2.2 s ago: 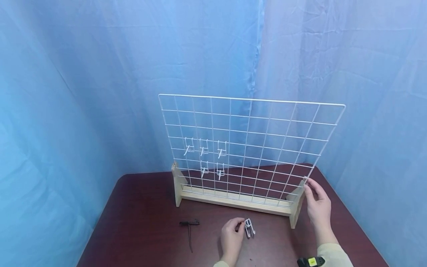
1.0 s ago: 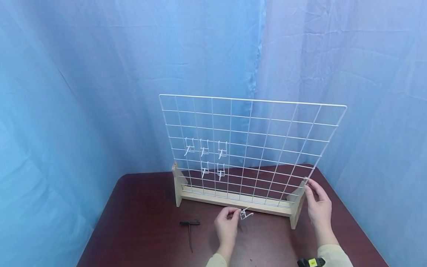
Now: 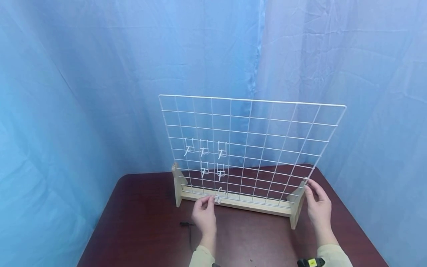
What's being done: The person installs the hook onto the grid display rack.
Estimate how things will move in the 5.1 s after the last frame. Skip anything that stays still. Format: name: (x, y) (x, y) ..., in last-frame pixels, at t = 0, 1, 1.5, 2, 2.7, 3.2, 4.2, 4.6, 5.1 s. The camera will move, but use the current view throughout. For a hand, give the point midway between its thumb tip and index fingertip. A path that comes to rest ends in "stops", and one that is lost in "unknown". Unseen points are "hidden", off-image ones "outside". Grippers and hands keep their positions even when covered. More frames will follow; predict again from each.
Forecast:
small white wire hook: (220, 197) (191, 179) (190, 170) (192, 166) stops
left hand: (216, 195) (188, 181) (187, 172) (190, 167) (193, 171) (195, 174) (196, 190) (194, 197) (186, 207)

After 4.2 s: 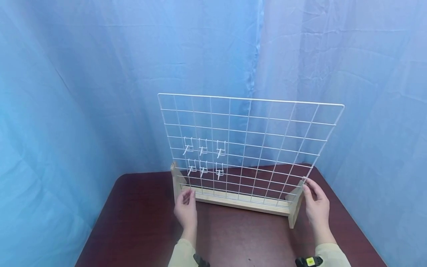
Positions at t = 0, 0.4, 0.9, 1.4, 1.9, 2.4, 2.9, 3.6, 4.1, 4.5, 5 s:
left hand: (195, 190) (193, 196) (185, 207) (183, 216) (184, 225) (192, 230) (193, 233) (195, 235) (191, 232) (193, 229) (194, 225)

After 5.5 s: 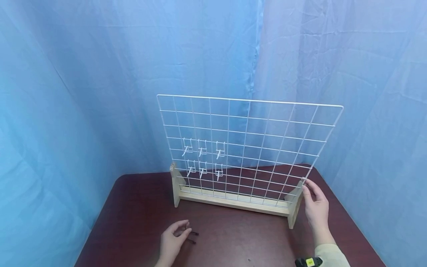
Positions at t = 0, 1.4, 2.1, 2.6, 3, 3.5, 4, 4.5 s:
long black wire hook: (191, 235) (200, 224) (214, 216) (226, 205) (233, 193) (235, 178) (235, 161) (236, 154)
left hand: (193, 223) (199, 218) (211, 212) (222, 202) (228, 193) (232, 179) (233, 165) (235, 157)

